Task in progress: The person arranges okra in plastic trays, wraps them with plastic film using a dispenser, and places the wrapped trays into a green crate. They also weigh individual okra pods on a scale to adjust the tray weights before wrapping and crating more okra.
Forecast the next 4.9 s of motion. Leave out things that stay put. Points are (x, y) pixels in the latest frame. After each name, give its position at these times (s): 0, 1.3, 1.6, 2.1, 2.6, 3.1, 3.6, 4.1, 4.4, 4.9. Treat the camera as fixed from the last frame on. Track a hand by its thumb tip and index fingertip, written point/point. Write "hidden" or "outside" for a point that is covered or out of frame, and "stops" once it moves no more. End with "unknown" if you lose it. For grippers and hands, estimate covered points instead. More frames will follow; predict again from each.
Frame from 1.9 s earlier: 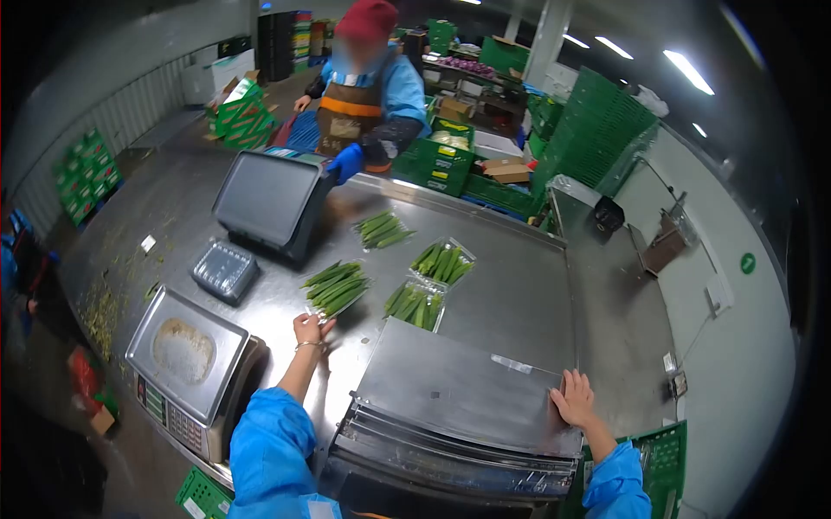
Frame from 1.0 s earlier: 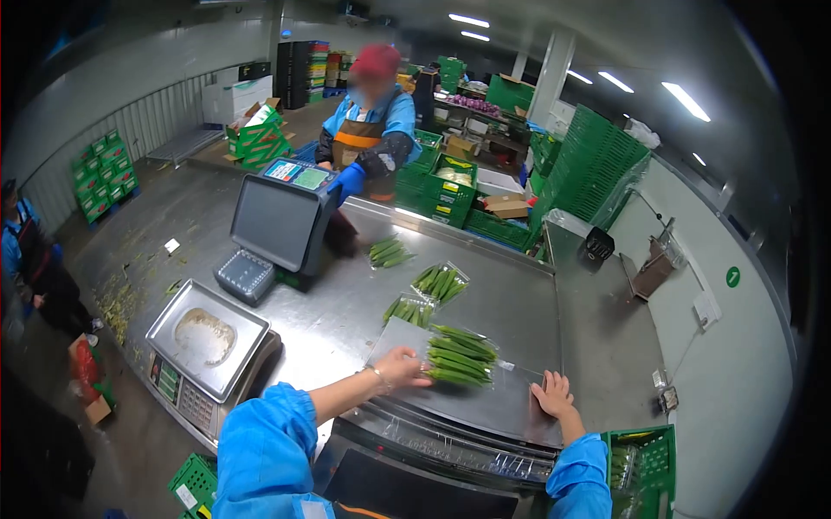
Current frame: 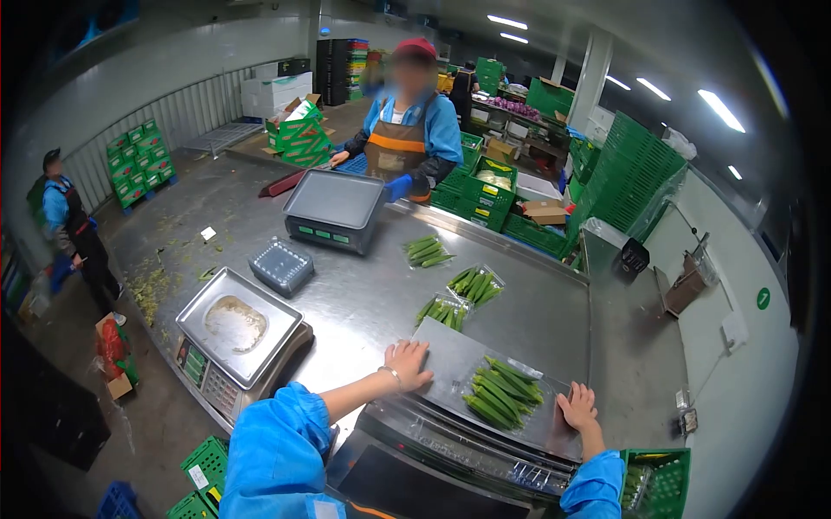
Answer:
left hand: (430, 378)/(425, 345) (430, 359)/(434, 347) stops

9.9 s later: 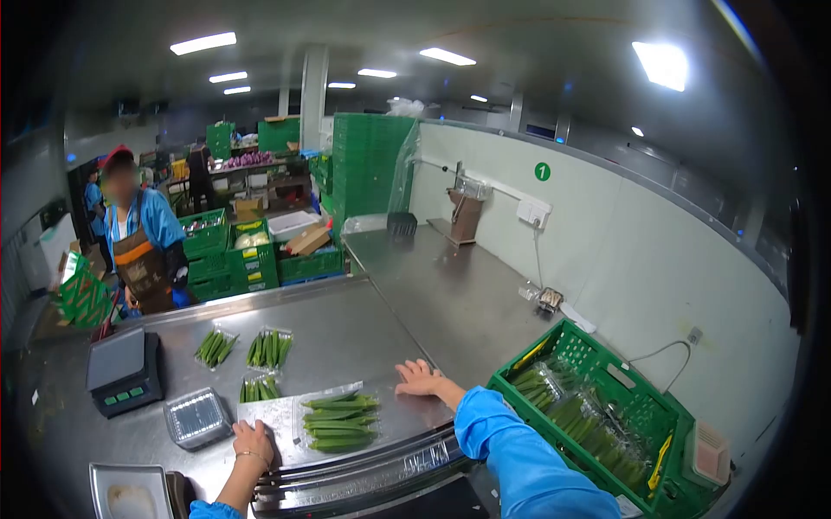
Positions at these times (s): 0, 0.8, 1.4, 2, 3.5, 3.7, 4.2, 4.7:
left hand: (263, 440)/(258, 428) (187, 383)/(173, 367) (419, 367)/(409, 348) (389, 382)/(376, 357) (568, 382)/(549, 348) (589, 432)/(619, 417) (598, 442)/(614, 410) (555, 479)/(584, 476)
right hand: (397, 393)/(399, 368) (360, 392)/(348, 377) (309, 472)/(300, 463) (304, 503)/(291, 495) (415, 462)/(407, 448) (370, 490)/(360, 479) (398, 463)/(393, 447) (374, 491)/(365, 479)

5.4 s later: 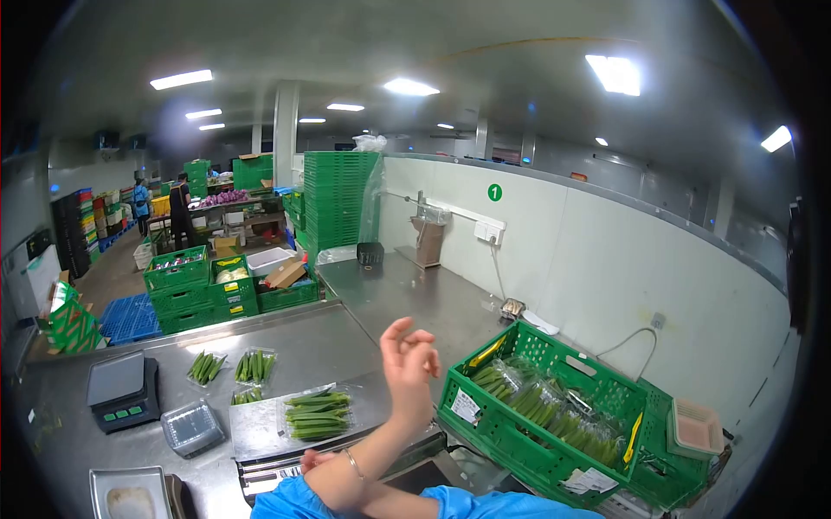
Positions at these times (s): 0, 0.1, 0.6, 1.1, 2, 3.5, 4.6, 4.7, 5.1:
left hand: (427, 349)/(412, 323) (474, 374)/(473, 348) (493, 414)/(520, 418) (470, 372)/(466, 344) (537, 475)/(563, 459) (235, 410)/(225, 396) (285, 433)/(280, 425) (290, 432)/(284, 424) (273, 468)/(263, 464)
right hand: (315, 460)/(311, 457) (312, 463)/(307, 459) (376, 420)/(368, 413) (322, 454)/(311, 446) (323, 465)/(317, 454) (400, 416)/(396, 410) (365, 370)/(369, 370) (367, 378)/(371, 369) (407, 414)/(415, 414)

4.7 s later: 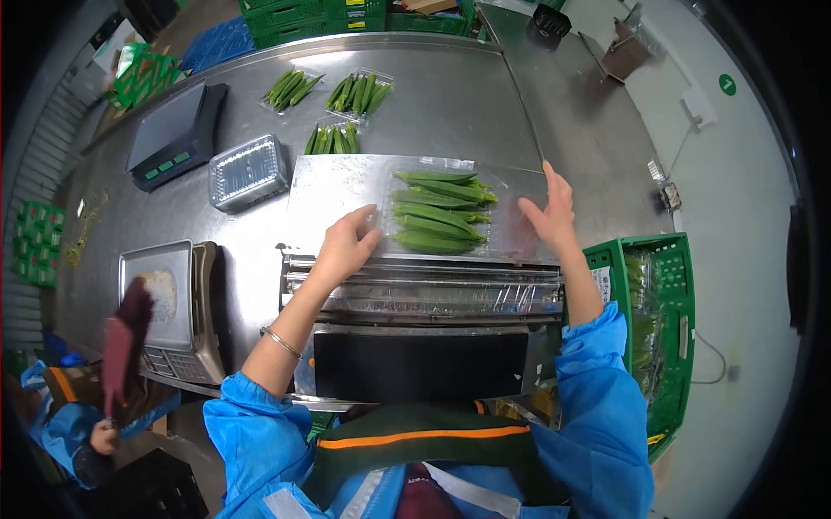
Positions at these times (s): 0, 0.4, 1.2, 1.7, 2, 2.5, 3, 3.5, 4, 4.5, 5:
clear plastic tray of okra: (439, 213) (453, 221) (453, 221) (445, 213) (443, 252) (431, 350) (413, 418) (644, 433) (652, 403) hidden hidden
sheet of clear plastic wrap: (441, 298) (441, 298) (476, 266) (451, 218) (451, 259) (432, 354) (413, 418) (645, 433) (652, 403) hidden hidden
left hand: (377, 233)/(372, 212) (328, 294)/(316, 283) (267, 225)/(273, 282) (394, 164)/(404, 172) (372, 217)/(391, 228) (357, 349)/(364, 359) (367, 406)/(376, 409) (569, 429)/(577, 419) (562, 380)/(563, 369) (545, 361)/(549, 356) (338, 347)/(336, 339)
right hand: (528, 191)/(538, 180) (549, 278)/(556, 283) (641, 257)/(647, 278) (515, 170)/(501, 174) (549, 239)/(524, 239) (521, 360)/(505, 363) (449, 428)/(446, 419) (685, 446)/(683, 427) (681, 401)/(685, 406) (648, 413)/(656, 402) (523, 161)/(512, 153)

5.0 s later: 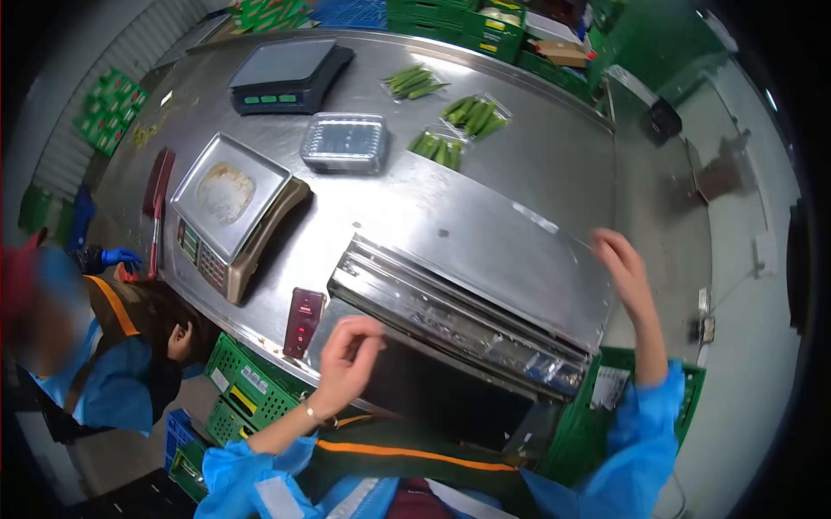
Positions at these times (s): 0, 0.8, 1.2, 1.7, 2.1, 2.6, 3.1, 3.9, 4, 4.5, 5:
clear plastic tray of okra: (436, 151) (436, 151) (436, 151) (436, 151) (436, 151) (436, 151) (504, 104) (517, 246) (517, 246) (507, 244) (505, 242)
left hand: (375, 340)/(378, 333) (293, 346)/(264, 328) (307, 340)/(270, 316) (299, 335)/(271, 311) (265, 302)/(259, 305) (257, 310)/(256, 309) (238, 309)/(237, 302) (389, 283)/(394, 264) (454, 268)/(460, 239) (468, 264)/(472, 248) (465, 270)/(466, 251)
right hand: (605, 247)/(597, 236) (459, 153)/(458, 155) (461, 151)/(458, 154) (458, 149)/(454, 151) (457, 147)/(452, 150) (456, 149)/(450, 152) (539, 135)/(531, 135) (588, 286)/(590, 271) (585, 262)/(594, 248) (522, 271)/(523, 251) (523, 271)/(528, 259)

